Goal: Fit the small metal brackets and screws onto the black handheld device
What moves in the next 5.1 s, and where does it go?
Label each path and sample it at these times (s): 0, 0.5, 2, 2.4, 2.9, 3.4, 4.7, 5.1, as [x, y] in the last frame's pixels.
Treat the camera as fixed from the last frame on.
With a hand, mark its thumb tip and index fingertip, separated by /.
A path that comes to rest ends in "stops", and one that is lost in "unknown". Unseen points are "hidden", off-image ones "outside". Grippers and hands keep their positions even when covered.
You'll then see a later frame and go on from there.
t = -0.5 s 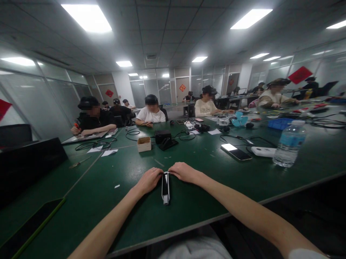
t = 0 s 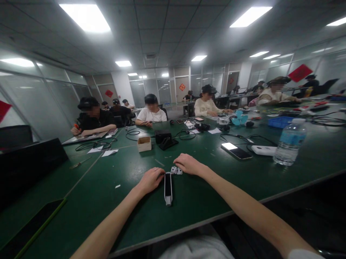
small metal bracket: [174, 170] [174, 170] [176, 169] [176, 170] [177, 169] [178, 169] [172, 167] [167, 168]
right hand: [176, 165]/[173, 165] [178, 170]/[174, 171] [179, 171]/[179, 170] [178, 168]/[178, 168] [178, 165]/[177, 165] [186, 161]/[184, 162] [175, 164]/[173, 163] [171, 166]/[169, 165]

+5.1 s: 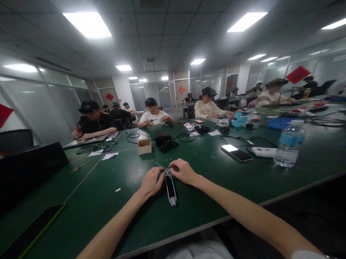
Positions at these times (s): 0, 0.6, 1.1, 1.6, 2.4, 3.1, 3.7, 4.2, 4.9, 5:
small metal bracket: [168, 171] [157, 175] [158, 180] [159, 180] [162, 181] hidden hidden hidden hidden hidden
small metal bracket: hidden hidden hidden hidden hidden [185, 173] [174, 174] stops
left hand: [164, 174]/[165, 172] [157, 170]/[157, 170] [159, 174]/[158, 175] [159, 174]/[159, 173] [160, 176]/[161, 174] [160, 179]/[161, 179] stops
right hand: [172, 170]/[170, 169] [172, 171]/[171, 171] [173, 175]/[173, 175] [173, 176]/[175, 175] [173, 175]/[175, 175] [184, 171]/[186, 171] [177, 173]/[178, 175] [174, 174]/[176, 176] stops

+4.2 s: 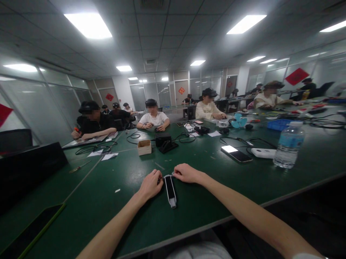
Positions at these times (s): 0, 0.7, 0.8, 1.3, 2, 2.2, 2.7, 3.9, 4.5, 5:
small metal screw: hidden hidden hidden hidden [179, 168] [179, 168] [178, 168] [172, 173] stops
right hand: [174, 175]/[176, 176] [173, 176]/[176, 177] [173, 176]/[176, 177] [174, 177]/[174, 176] [181, 168]/[178, 167] [180, 170]/[179, 169] [180, 171]/[179, 171] [175, 175]/[173, 175] stops

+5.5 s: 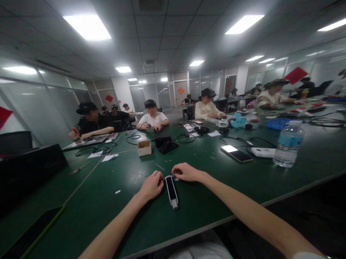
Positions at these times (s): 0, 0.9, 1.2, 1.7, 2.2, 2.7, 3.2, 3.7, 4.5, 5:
small metal screw: hidden hidden hidden [188, 170] [188, 169] [176, 167] [168, 174] hidden hidden hidden
left hand: [162, 181]/[163, 181] [162, 181]/[163, 181] [162, 180]/[163, 181] [162, 181]/[163, 181] [162, 181]/[163, 181] [163, 178]/[163, 174] [167, 178]/[168, 176] [161, 176]/[163, 176] [162, 178]/[163, 181] [163, 179]/[165, 180]
right hand: [176, 175]/[173, 175] [176, 178]/[174, 176] [175, 177]/[173, 174] [187, 165]/[186, 164] [188, 166]/[187, 167] [178, 168]/[175, 167] [169, 175]/[169, 174] [176, 169]/[174, 168] [179, 175]/[178, 176] [179, 177]/[178, 177]

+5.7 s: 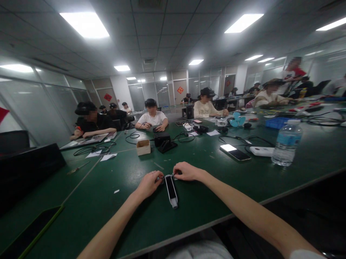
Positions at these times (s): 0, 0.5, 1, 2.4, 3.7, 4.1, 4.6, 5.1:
small metal screw: hidden hidden [185, 171] [175, 173] [174, 175] [174, 174] [174, 174] [180, 185]
right hand: [176, 177]/[175, 176] [177, 173]/[176, 173] [187, 171]/[186, 170] [177, 175]/[176, 174] [176, 176]/[176, 175] [175, 175]/[175, 175] [175, 174]/[175, 174] [175, 173]/[177, 173]

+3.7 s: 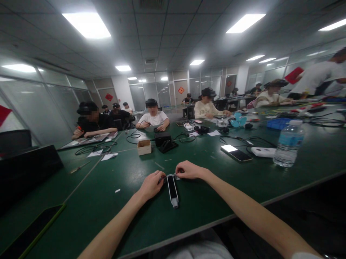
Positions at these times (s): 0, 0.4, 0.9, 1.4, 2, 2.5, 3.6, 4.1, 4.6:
small metal screw: [176, 175] [176, 174] [176, 174] [182, 186] [180, 176] [178, 173] [176, 175] hidden hidden

